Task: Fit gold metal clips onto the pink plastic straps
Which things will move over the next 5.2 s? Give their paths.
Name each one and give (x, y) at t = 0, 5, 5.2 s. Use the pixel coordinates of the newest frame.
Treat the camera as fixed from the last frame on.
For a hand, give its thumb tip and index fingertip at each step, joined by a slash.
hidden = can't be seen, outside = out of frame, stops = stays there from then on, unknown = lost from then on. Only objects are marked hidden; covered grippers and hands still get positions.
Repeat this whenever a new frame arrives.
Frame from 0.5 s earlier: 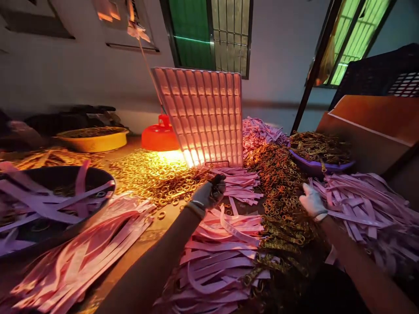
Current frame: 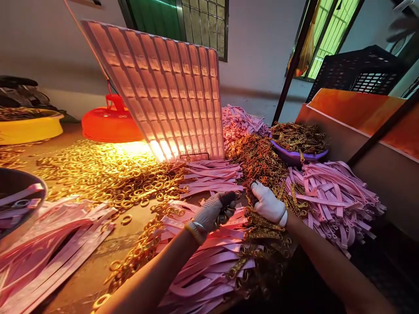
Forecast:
gold metal clip: hidden (245, 194) (236, 198)
pink plastic strap: hidden (222, 183) (206, 197)
left hand: (237, 193)/(235, 199) (230, 188)/(227, 192) (228, 199)/(225, 207)
right hand: (252, 199)/(242, 189) (246, 202)/(242, 200) (240, 211)/(235, 207)

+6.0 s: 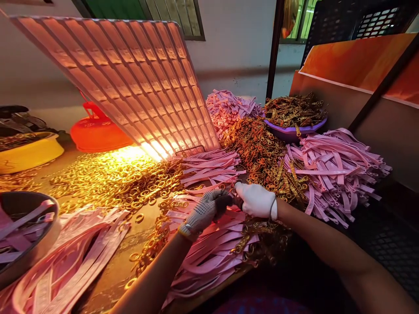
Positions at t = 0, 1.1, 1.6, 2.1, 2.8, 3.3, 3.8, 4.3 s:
gold metal clip: hidden hidden (278, 165) (265, 170) (219, 186) (234, 173) (240, 169) (256, 159)
right hand: (240, 200)/(236, 193) (277, 182)/(273, 182) (282, 174)/(275, 174) (263, 176)/(260, 176) (222, 204)/(208, 196) (229, 184)/(227, 178) (239, 171)/(241, 176) (254, 164)/(252, 165)

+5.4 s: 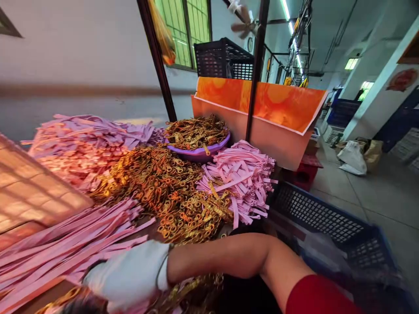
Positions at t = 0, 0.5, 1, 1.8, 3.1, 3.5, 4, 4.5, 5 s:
gold metal clip: hidden hidden (191, 205) (66, 300) (102, 299) (95, 302) (135, 232) (138, 230) (109, 273)
pink plastic strap: hidden hidden hidden hidden hidden hidden (65, 278) (74, 274) outside

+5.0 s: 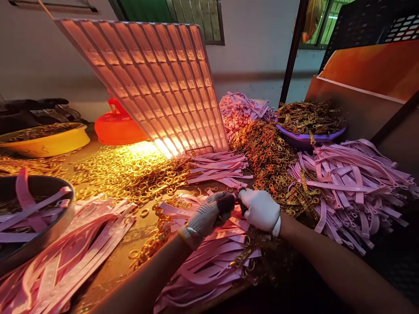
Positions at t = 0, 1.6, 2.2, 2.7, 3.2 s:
pink plastic strap: (200, 200) (218, 204) hidden hidden hidden
gold metal clip: hidden hidden (288, 169) (226, 191) (230, 190)
right hand: (246, 206)/(240, 200) (278, 195)/(280, 193) (288, 178)/(282, 173) (210, 216)/(215, 199) (228, 206)/(221, 194)

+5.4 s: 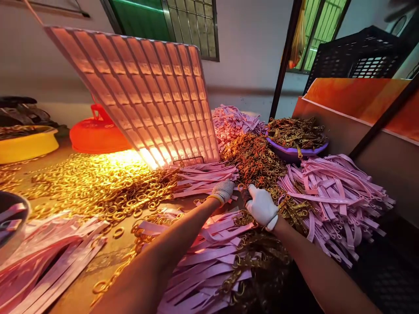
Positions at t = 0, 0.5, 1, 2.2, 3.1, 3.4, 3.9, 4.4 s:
gold metal clip: (249, 189) (229, 200) (227, 205) (226, 203) (247, 213) hidden hidden hidden
pink plastic strap: (213, 186) (188, 210) (186, 220) (187, 218) (201, 210) (197, 230) hidden hidden
gold metal clip: hidden hidden hidden hidden hidden hidden (292, 201) (244, 215)
left hand: (241, 178)/(239, 181) (218, 202)/(215, 210) (231, 217)/(223, 220) (227, 212)/(223, 220) unknown
right hand: (248, 198)/(246, 196) (233, 216)/(228, 211) (233, 216)/(230, 212) (231, 212)/(229, 206) (246, 221)/(248, 215) (297, 207)/(293, 205) (300, 212)/(294, 207) (243, 231)/(238, 220)

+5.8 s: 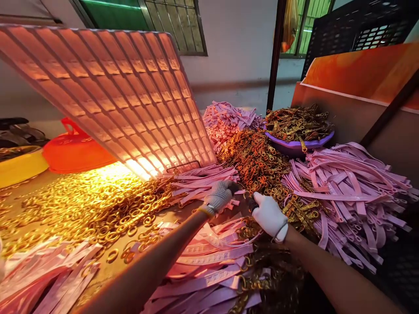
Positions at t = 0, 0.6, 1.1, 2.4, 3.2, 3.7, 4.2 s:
gold metal clip: (251, 196) (245, 204) (232, 223) hidden hidden hidden hidden
pink plastic strap: (213, 190) (212, 190) (184, 243) (206, 244) hidden hidden hidden
gold metal clip: hidden hidden hidden (278, 193) (228, 224) (239, 218) (234, 222)
right hand: (257, 210)/(253, 210) (252, 218)/(244, 212) (241, 229)/(239, 229) (277, 206)/(279, 201) (217, 257)/(216, 241) (239, 237)/(225, 228) (242, 242)/(237, 233)

